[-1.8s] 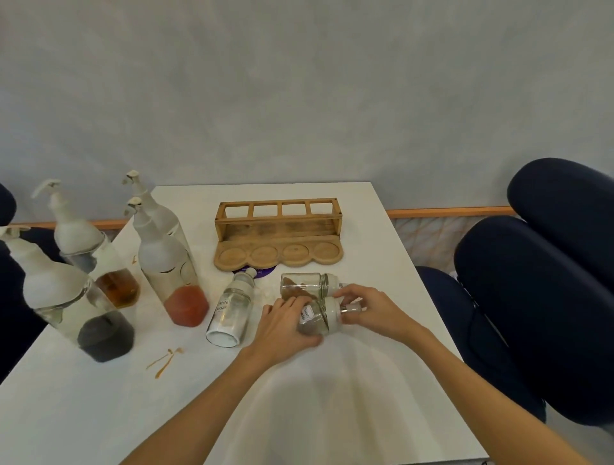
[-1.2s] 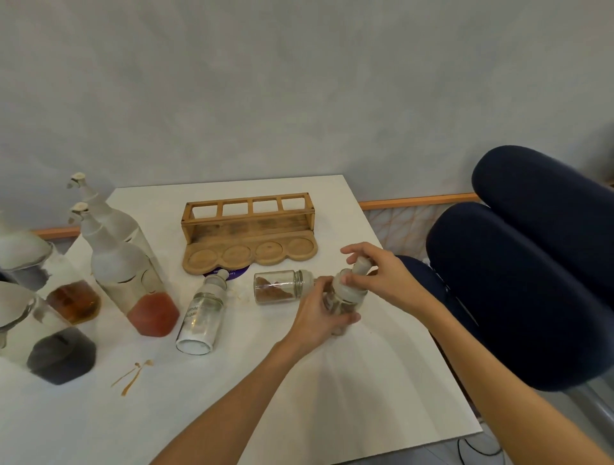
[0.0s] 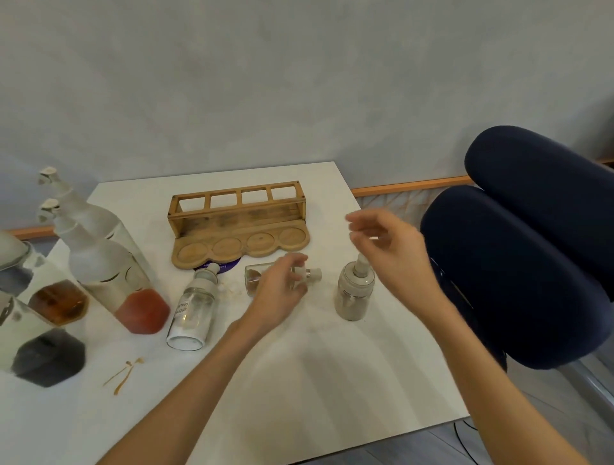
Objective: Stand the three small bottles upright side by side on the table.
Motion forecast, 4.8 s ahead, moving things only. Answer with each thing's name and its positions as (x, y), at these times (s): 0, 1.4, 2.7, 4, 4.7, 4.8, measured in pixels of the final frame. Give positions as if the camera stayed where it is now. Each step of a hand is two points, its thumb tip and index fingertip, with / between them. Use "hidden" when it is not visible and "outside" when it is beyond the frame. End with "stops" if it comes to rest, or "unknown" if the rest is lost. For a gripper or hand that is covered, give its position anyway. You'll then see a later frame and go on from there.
small glass bottle with brown powder: (276, 277) (282, 257) (309, 260) stops
small glass bottle with white powder: (195, 310) (195, 310) (195, 310) (201, 302) (228, 280) (233, 276)
left hand: (304, 282)/(305, 258) (284, 280)/(267, 256) (296, 282)/(294, 262) (215, 313)/(186, 308) (245, 297)/(217, 274) (252, 295)/(223, 270)
right hand: (353, 234)/(347, 218) (286, 265)/(293, 238) (299, 293)/(301, 252) (201, 271)/(201, 276) (227, 256)/(222, 253) (230, 257)/(225, 250)

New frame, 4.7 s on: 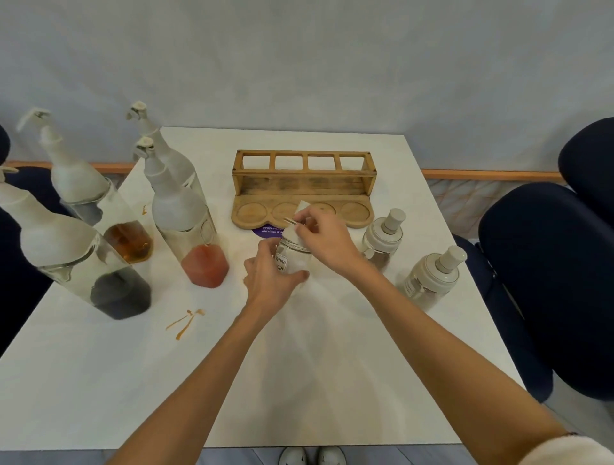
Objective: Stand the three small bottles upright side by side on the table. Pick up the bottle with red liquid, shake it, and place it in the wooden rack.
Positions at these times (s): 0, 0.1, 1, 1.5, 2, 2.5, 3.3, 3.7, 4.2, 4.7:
small glass bottle with white powder: (293, 249) (298, 246) (330, 232) (334, 237) stops
tall bottle with red liquid: (185, 224) (185, 224) (185, 224) (185, 224) (185, 224) (185, 224) (190, 226) (221, 233) (258, 239) (259, 239)
left hand: (309, 270)/(283, 241) (317, 269)/(289, 238) (346, 257)/(317, 223) (332, 259)/(314, 221) (226, 263)/(210, 248) (211, 245)/(154, 216) (217, 259)/(196, 237) (239, 271)/(221, 243) (284, 275)/(254, 246) (268, 287)/(250, 243)
right hand: (298, 225)/(293, 220) (303, 227)/(297, 218) (336, 245)/(330, 226) (343, 244)/(332, 222) (284, 247)/(274, 233) (180, 235)/(206, 188) (161, 230)/(188, 194) (200, 240)/(218, 198) (250, 262)/(257, 220) (244, 266)/(259, 218)

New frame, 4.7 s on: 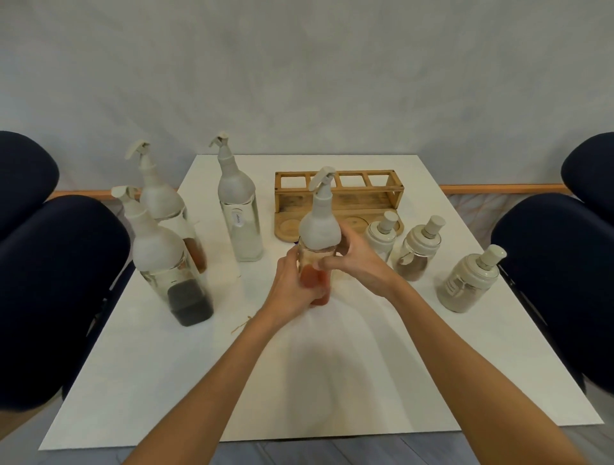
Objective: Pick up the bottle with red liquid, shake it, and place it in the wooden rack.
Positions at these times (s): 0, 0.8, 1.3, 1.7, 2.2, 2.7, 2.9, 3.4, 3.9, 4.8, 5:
tall bottle with red liquid: (319, 245) (323, 232) (333, 229) (337, 230) (337, 229) (333, 235) (331, 235) (332, 239) (331, 238) (337, 235) (339, 232)
left hand: (329, 289)/(305, 251) (340, 259)/(339, 238) (348, 266)/(349, 240) (349, 268)/(351, 240) (351, 265)/(358, 231) (346, 273)/(352, 236) (343, 274)/(346, 230) (342, 277)/(347, 240) (338, 280)/(347, 241) (353, 281)/(356, 235) (363, 273)/(348, 240)
right hand: (313, 269)/(318, 227) (330, 205)/(323, 182) (338, 191)/(322, 169) (348, 203)/(334, 171) (337, 208)/(335, 171) (334, 214)/(331, 181) (339, 219)/(329, 176) (322, 213)/(326, 182) (350, 200)/(329, 174) (323, 222)/(321, 200) (322, 217)/(324, 194)

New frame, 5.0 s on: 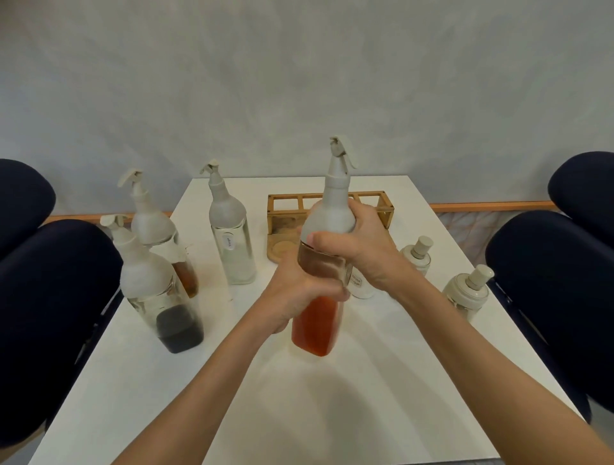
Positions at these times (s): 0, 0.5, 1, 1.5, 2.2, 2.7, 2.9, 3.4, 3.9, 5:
tall bottle with red liquid: (324, 256) (317, 257) (315, 255) (303, 217) (314, 127) (287, 166) (285, 167) (284, 189) (286, 183) (260, 189)
left hand: (348, 296)/(335, 263) (345, 293)/(326, 261) (345, 266)/(311, 239) (322, 234)/(284, 204) (322, 157)/(301, 130) (296, 184)/(277, 164) (292, 183)/(274, 163) (294, 192)/(280, 178) (288, 173)/(272, 150) (215, 312)/(222, 295)
right hand: (306, 242)/(309, 219) (291, 245)/(307, 215) (286, 221)/(306, 210) (271, 210)/(303, 189) (312, 117)/(305, 93) (290, 161)/(284, 137) (289, 161)/(283, 138) (284, 180)/(282, 161) (304, 168)/(303, 150) (242, 274)/(229, 266)

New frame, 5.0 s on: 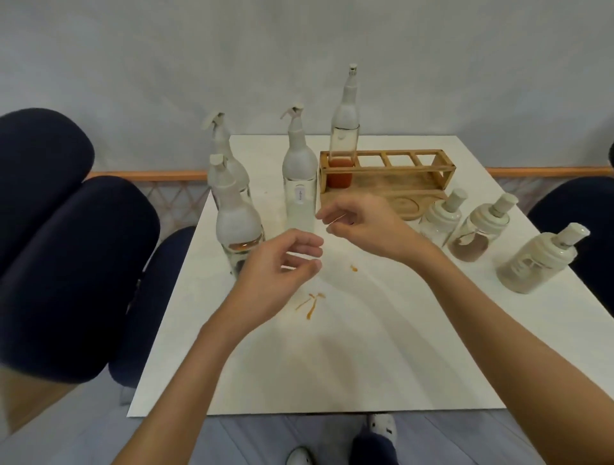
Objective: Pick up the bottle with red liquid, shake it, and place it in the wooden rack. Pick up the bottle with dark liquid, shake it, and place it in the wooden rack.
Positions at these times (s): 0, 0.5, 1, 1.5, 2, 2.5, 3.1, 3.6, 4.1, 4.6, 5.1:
tall bottle with dark liquid: (241, 235) (241, 235) (266, 238) (340, 185) (366, 201) (383, 195) (377, 199) (381, 201) (379, 200) (377, 230) (375, 234)
left hand: (319, 260)/(323, 243) (254, 282)/(225, 260) (296, 264)/(263, 230) (379, 220)/(347, 182) (409, 151)/(374, 138) (386, 188)/(385, 132) (441, 153)/(370, 95) (437, 146)/(356, 99) (443, 153)/(367, 108) (421, 225)/(399, 195) (408, 190)/(395, 195)
right hand: (332, 224)/(317, 217) (262, 249)/(261, 207) (231, 241)/(260, 192) (330, 268)/(331, 222) (347, 275)/(354, 230) (365, 277)/(363, 232) (354, 277)/(364, 228) (357, 275)/(370, 229) (355, 272)/(369, 230) (350, 289)/(362, 248) (346, 281)/(372, 235)

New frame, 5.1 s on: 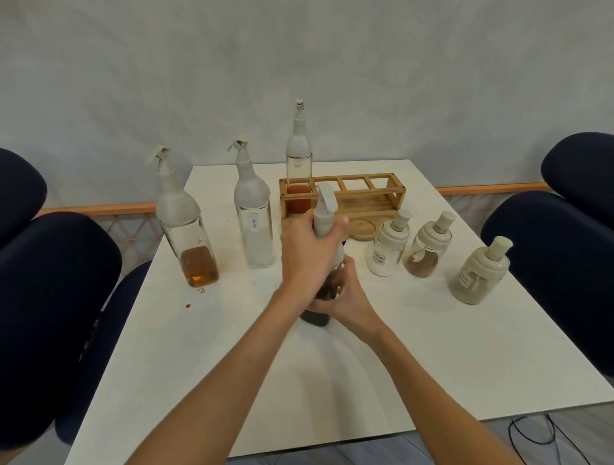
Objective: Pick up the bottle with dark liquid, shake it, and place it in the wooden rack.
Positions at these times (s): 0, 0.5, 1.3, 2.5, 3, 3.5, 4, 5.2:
tall bottle with dark liquid: (323, 257) (328, 258) (330, 259) (336, 267) (348, 226) (365, 123) (346, 120) (332, 158)
left hand: (347, 214)/(336, 219) (357, 217)/(352, 235) (352, 259)/(331, 220) (334, 310)/(338, 265) (360, 261)/(345, 228) (378, 157)/(353, 137) (342, 157)/(324, 143) (335, 187)/(326, 171)
right hand: (300, 306)/(325, 258) (308, 292)/(314, 257) (321, 291)/(321, 250) (327, 286)/(340, 240) (344, 232)/(355, 203) (354, 130)/(363, 105) (339, 127)/(348, 107) (324, 167)/(328, 149)

